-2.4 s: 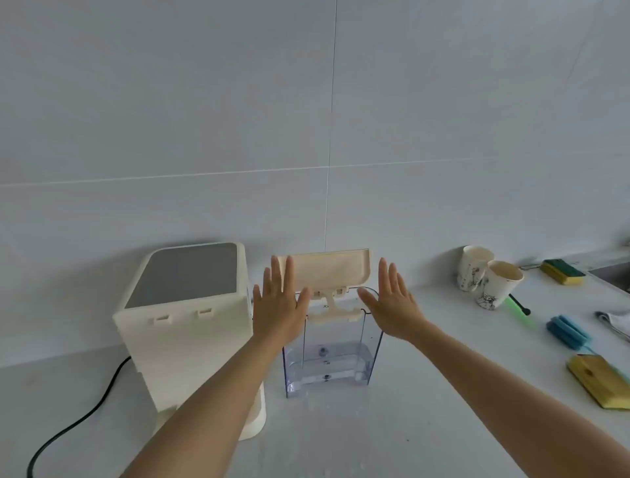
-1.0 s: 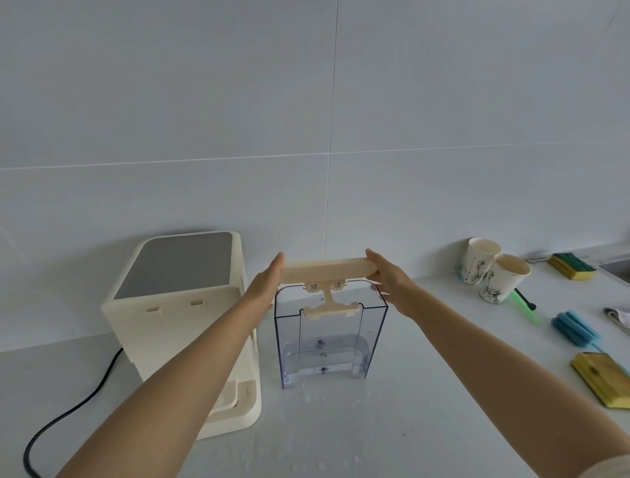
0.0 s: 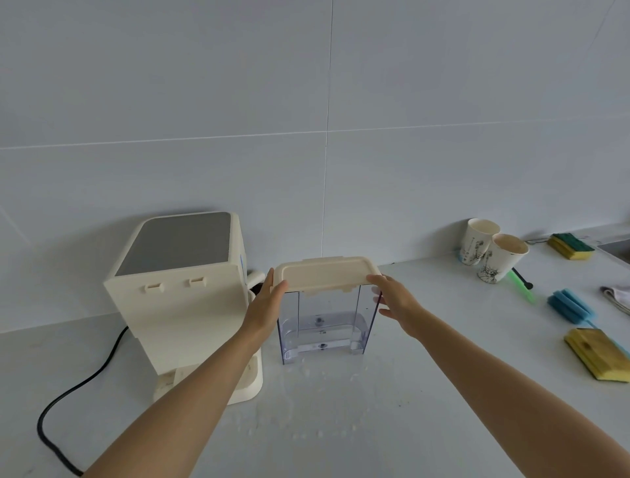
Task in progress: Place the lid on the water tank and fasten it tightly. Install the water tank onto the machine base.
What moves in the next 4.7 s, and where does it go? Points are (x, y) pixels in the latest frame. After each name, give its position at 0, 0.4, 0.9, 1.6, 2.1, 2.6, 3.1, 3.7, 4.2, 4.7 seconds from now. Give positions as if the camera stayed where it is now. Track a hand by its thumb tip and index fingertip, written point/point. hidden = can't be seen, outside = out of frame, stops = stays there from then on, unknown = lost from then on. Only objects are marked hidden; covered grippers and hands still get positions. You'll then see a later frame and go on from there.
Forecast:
clear plastic water tank: (326, 319) (326, 319) (327, 318) (325, 326) (334, 345) (329, 345) (330, 342) (323, 339) (333, 329) (335, 334)
cream water tank lid: (326, 273) (327, 273) (327, 273) (328, 282) (334, 287) (330, 287) (330, 281) (329, 281) (333, 284) (336, 287)
left hand: (284, 279)/(272, 265) (289, 280)/(274, 279) (293, 280)/(285, 286) (292, 265)/(288, 275) (316, 267)/(315, 265) (331, 266)/(299, 254) (359, 308)/(319, 283) (343, 313)/(314, 288) (311, 309)/(300, 273) (302, 309)/(298, 261)
right hand: (368, 277)/(367, 281) (368, 259)/(367, 268) (354, 259)/(355, 266) (355, 291)/(366, 297) (330, 304)/(349, 309) (350, 270)/(361, 283) (317, 262)/(306, 255) (319, 266)/(318, 254) (348, 281)/(356, 262) (355, 298)/(366, 268)

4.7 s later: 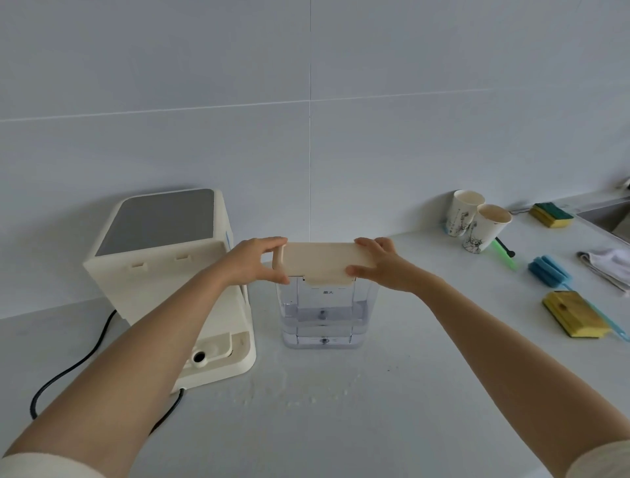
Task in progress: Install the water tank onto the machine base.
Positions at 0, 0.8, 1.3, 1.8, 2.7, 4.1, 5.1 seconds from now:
clear plastic water tank: (325, 306) (325, 304) (326, 304) (279, 283) (149, 283) (179, 334) (179, 322)
cream water tank lid: (324, 260) (328, 260) (329, 259) (271, 221) (132, 213) (173, 279) (169, 265)
left hand: (291, 282)/(286, 236) (311, 310)/(287, 277) (310, 311)/(291, 280) (253, 297)/(247, 271) (119, 297)/(108, 271) (147, 351)/(145, 321) (144, 335)/(135, 302)
right hand: (344, 269)/(353, 240) (346, 315)/(362, 276) (349, 317)/(363, 281) (306, 291)/(323, 253) (185, 289)/(183, 254) (204, 342)/(218, 291) (210, 340)/(225, 310)

